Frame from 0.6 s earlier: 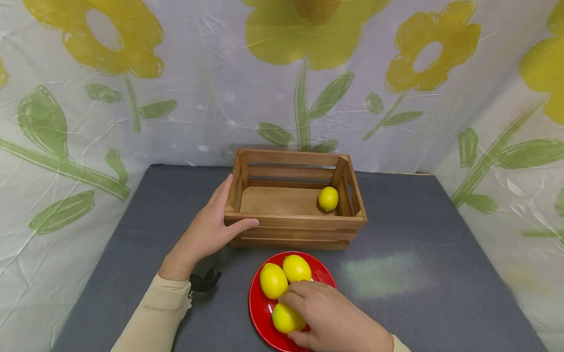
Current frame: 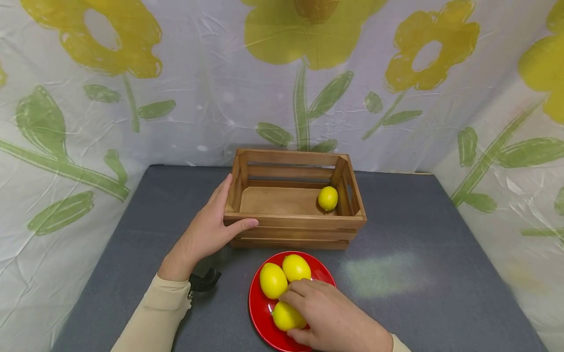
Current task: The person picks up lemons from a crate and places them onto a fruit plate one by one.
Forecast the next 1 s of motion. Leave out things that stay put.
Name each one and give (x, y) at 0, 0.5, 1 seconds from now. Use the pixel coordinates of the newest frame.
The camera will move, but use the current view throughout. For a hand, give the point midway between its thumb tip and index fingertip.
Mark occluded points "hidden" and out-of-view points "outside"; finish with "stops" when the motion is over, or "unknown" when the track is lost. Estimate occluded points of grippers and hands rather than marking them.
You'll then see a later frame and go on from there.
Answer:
right hand: (276, 320) (281, 314) (297, 280)

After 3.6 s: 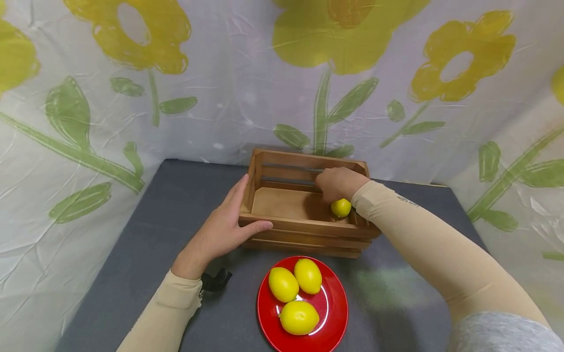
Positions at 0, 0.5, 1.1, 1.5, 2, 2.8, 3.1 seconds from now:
yellow lemon: (341, 206) (341, 206) (342, 208) (343, 208) (343, 208) (328, 196) (325, 192)
right hand: (319, 198) (326, 201) (331, 207) (332, 209) (332, 210) (320, 197) (317, 195)

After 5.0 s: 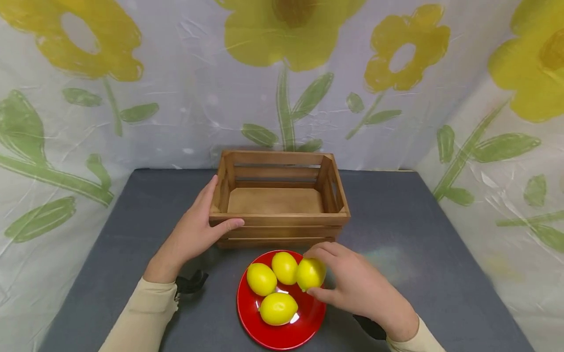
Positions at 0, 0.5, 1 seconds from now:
yellow lemon: (310, 274) (307, 286) (306, 289)
right hand: (301, 277) (298, 288) (295, 291)

